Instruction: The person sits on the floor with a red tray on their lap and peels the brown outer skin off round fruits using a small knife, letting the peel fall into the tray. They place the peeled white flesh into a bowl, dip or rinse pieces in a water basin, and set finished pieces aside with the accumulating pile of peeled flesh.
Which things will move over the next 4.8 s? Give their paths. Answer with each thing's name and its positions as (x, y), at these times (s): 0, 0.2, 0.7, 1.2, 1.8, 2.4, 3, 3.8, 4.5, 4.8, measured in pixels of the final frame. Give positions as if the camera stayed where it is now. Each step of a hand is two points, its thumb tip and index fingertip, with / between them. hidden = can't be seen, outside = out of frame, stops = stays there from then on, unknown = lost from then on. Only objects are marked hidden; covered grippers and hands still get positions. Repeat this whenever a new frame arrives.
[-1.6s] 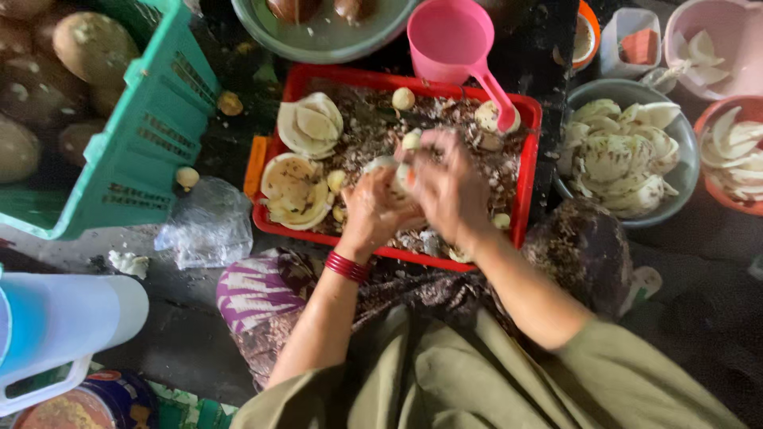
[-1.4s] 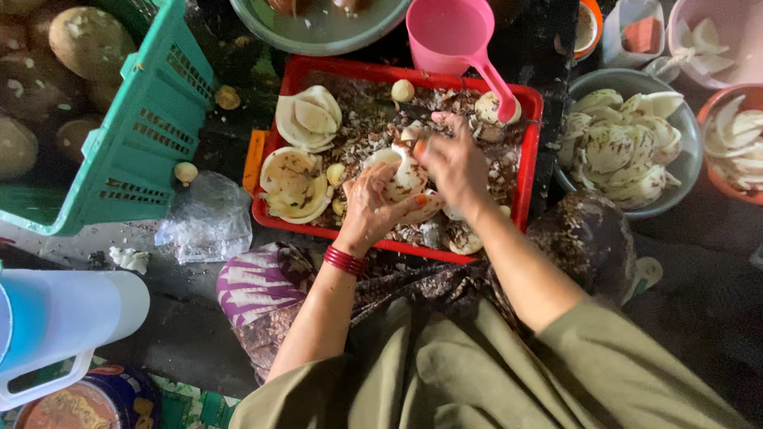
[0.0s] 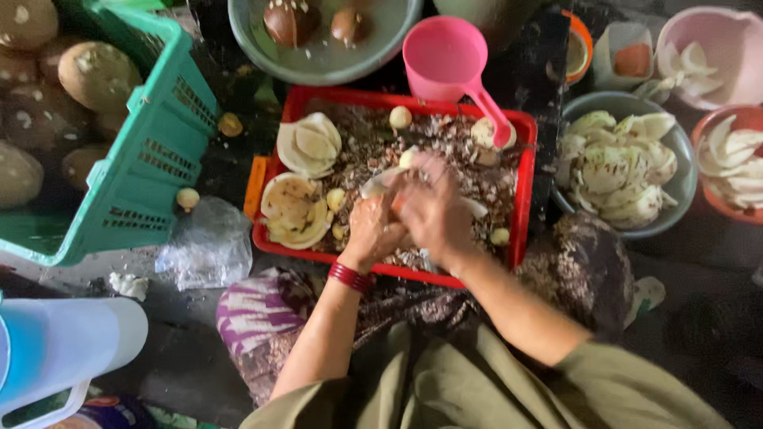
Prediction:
large peeled coconut flesh piece: (387, 191) (397, 199) (388, 197) (405, 220) (405, 220) (405, 220) (401, 221) (352, 168) (427, 125) (423, 135)
small coconut flesh shard: hidden hidden hidden (366, 186) (399, 171) (412, 139) (411, 126) (456, 54) hidden hidden
long dark metal peeling knife: hidden (403, 155) (426, 149) (450, 143) (438, 157) (454, 180) stops
round yellow coconut sprout: hidden hidden hidden hidden hidden hidden (400, 224) (360, 168) (422, 132) (407, 127)
left hand: (413, 221)/(403, 177) (422, 221)/(398, 209) (428, 228)/(415, 211) (344, 177)/(370, 181) (398, 190)/(396, 169) (395, 160)/(398, 141) (383, 201)/(382, 184) (343, 178)/(343, 163) (406, 154)/(384, 107) (411, 183)/(386, 112)
right hand: (410, 179)/(408, 172) (406, 181)/(403, 173) (412, 179)/(410, 165) (461, 150)/(442, 150) (447, 171)/(439, 150) (409, 101)/(396, 93) (417, 134)/(409, 126) (460, 47)/(451, 43) (487, 145)/(504, 103) (434, 139)/(425, 110)

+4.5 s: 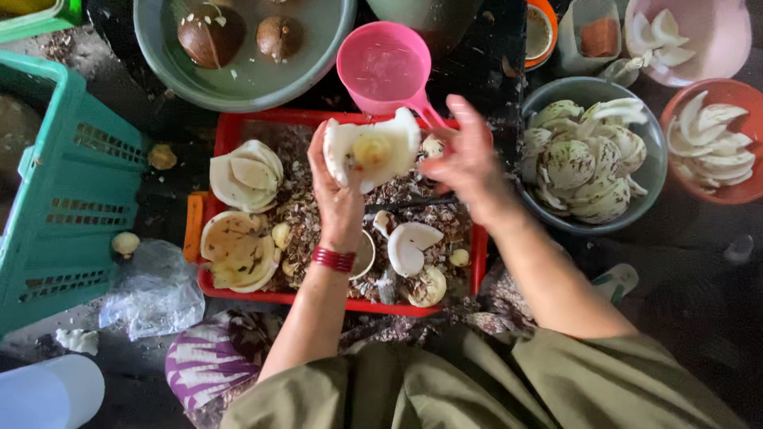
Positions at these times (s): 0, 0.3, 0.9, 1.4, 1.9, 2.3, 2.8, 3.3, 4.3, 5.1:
large peeled coconut flesh piece: (371, 150) (367, 161) (360, 176) (368, 66) (389, 72) (386, 79) (401, 80) (365, 206) (351, 199) (350, 204)
small coconut flesh shard: hidden hidden hidden hidden hidden hidden hidden hidden (369, 242) (397, 211)
round yellow coconut sprout: (371, 150) (355, 147) (321, 140) (293, 134) stops
left hand: (359, 172)/(329, 124) (366, 204)/(331, 130) (322, 166)/(329, 148) (363, 169)/(338, 129) (379, 89)/(381, 65) (378, 97)/(377, 58) (405, 130)/(324, 80) (387, 216)/(332, 159) (370, 232)/(332, 173) (338, 212)/(336, 190)
right hand: (443, 156)/(459, 107) (386, 156)/(375, 122) (379, 131)/(373, 134) (376, 102)/(382, 86) (394, 99)/(404, 98) (416, 93)/(416, 98) (434, 45)/(391, 20) (365, 168)/(352, 147) (370, 191)/(370, 164) (369, 244)/(352, 224)

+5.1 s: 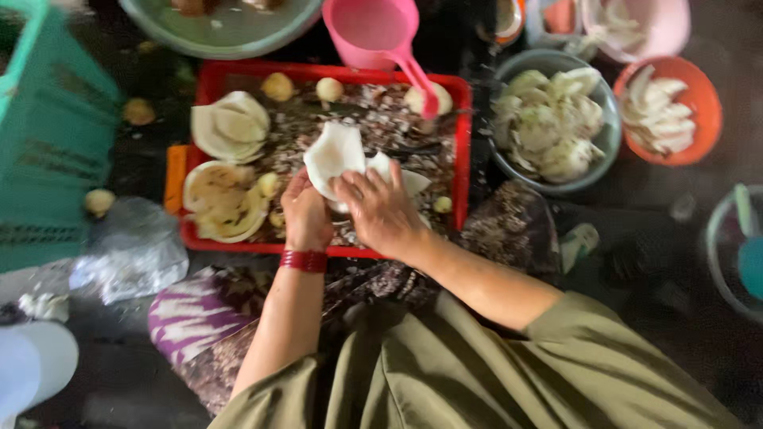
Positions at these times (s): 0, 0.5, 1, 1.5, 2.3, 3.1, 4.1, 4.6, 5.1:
large peeled coconut flesh piece: (336, 160) (560, 99) (552, 120) stops
notched cup-shaped coconut piece: (411, 186) (411, 186) (405, 187) (318, 160) (340, 174) (342, 187) (349, 169) (366, 136) (401, 152)
long dark metal peeling knife: (405, 151) (405, 151) (405, 151) (405, 151) (384, 155) hidden (350, 123) (369, 87) (383, 76)
brown shelled coconut with white streaks: outside outside outside outside outside outside outside outside (207, 10)
left hand: (322, 174)/(320, 154) (278, 166)/(270, 145) (395, 217)/(405, 190) (301, 173)/(307, 148) (327, 180)/(329, 163) (351, 189)/(350, 171) (353, 189)/(351, 174) (395, 188)/(375, 154) outside
right hand: (355, 200)/(339, 178) (580, 80)/(597, 65) (463, 94)/(454, 85) (379, 200)/(372, 166) (416, 158)/(405, 138) (362, 150)/(355, 138) (360, 149)/(363, 148) (398, 131)/(384, 124) (430, 134)/(397, 132)

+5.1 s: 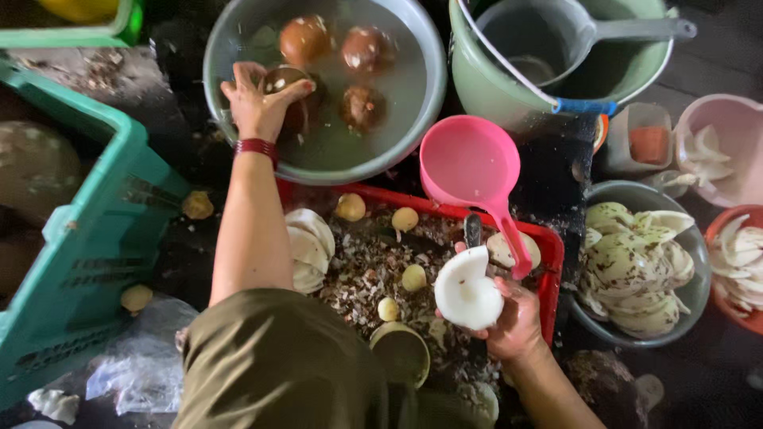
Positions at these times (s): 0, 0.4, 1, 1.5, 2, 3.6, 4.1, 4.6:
notched cup-shaped coconut piece: (467, 290) (467, 296) (454, 316) (451, 321) (455, 316) (443, 323) stops
long dark metal peeling knife: (473, 231) (473, 239) (460, 257) (457, 267) (456, 272) (325, 136) (325, 157) (342, 240)
brown shelled coconut with white streaks: (287, 98) (300, 74) (274, 1) (270, 117) (277, 145) (277, 55) (304, 76) (299, 75)
left hand: (313, 83)/(257, 61) (333, 97)/(271, 40) outside (316, 120)/(219, 93) (292, 168)/(229, 120) (298, 57)/(235, 4) (327, 57)/(274, 50) unknown
right hand: (504, 277)/(461, 251) (501, 280)/(462, 255) (483, 271)/(445, 245) (479, 278)/(442, 248) (470, 275)/(451, 248) (376, 126)/(374, 108) (380, 130)/(381, 117) (392, 240)/(394, 236)

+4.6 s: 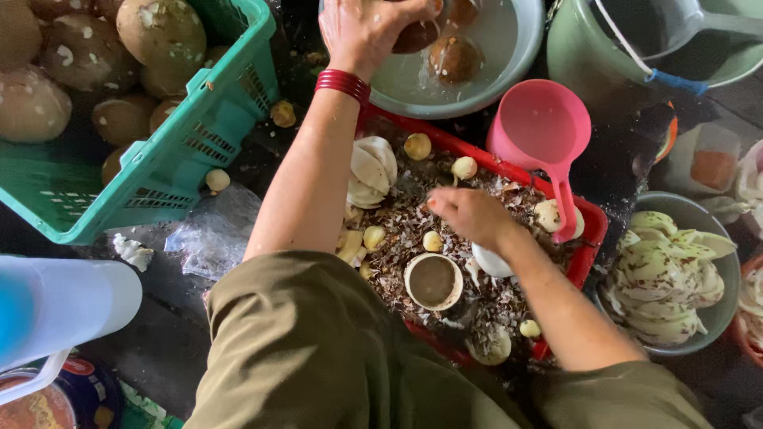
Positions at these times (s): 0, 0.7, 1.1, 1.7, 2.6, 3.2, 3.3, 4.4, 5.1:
notched cup-shaped coconut piece: (491, 259) (491, 259) (491, 259) (491, 259) (491, 259) (491, 259) (491, 259) (472, 263) hidden
long dark metal peeling knife: (452, 134) (448, 223) stops
brown shelled coconut with white streaks: (408, 8) (401, 6) (408, 14) outside outside outside (392, 11) (422, 264) (443, 269)
broad dark-bladed knife: hidden (467, 154) (441, 79) (443, 69) (443, 45) (445, 87) (450, 137) (458, 178) (458, 178)
right hand: (440, 193)/(439, 192) (483, 188)/(478, 150) (469, 133)/(457, 101) (449, 104)/(459, 61) (447, 79)/(459, 35) (456, 116)/(453, 83) (461, 158)/(457, 125) (502, 237)/(492, 208) (454, 283)/(473, 251)

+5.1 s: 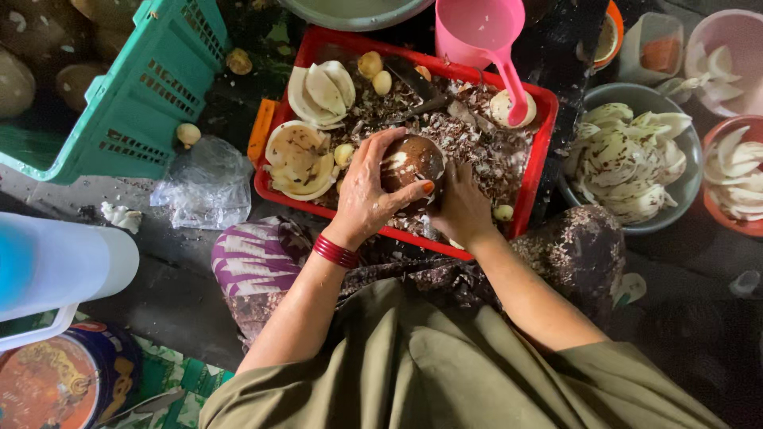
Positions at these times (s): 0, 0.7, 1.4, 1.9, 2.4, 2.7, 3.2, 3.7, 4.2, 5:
long dark metal peeling knife: (427, 107) (434, 102) (470, 85) (414, 129) (447, 101) (449, 103) hidden hidden hidden (458, 117)
left hand: (428, 186)/(402, 131) (423, 200)/(397, 142) (435, 201)/(391, 140) (440, 189)/(404, 122) (440, 187)/(410, 133) (437, 190)/(411, 137) (437, 193)/(415, 138) (434, 198)/(407, 137) (429, 200)/(414, 140) (434, 190)/(391, 132)
right hand: (436, 206)/(448, 172) (449, 133)/(442, 123) (468, 132)/(456, 117) (433, 143)/(427, 133) (430, 149)/(427, 135) (433, 149)/(440, 128) (426, 150)/(425, 135) (429, 152)/(432, 138) (432, 144)/(438, 125) (447, 147)/(435, 137)

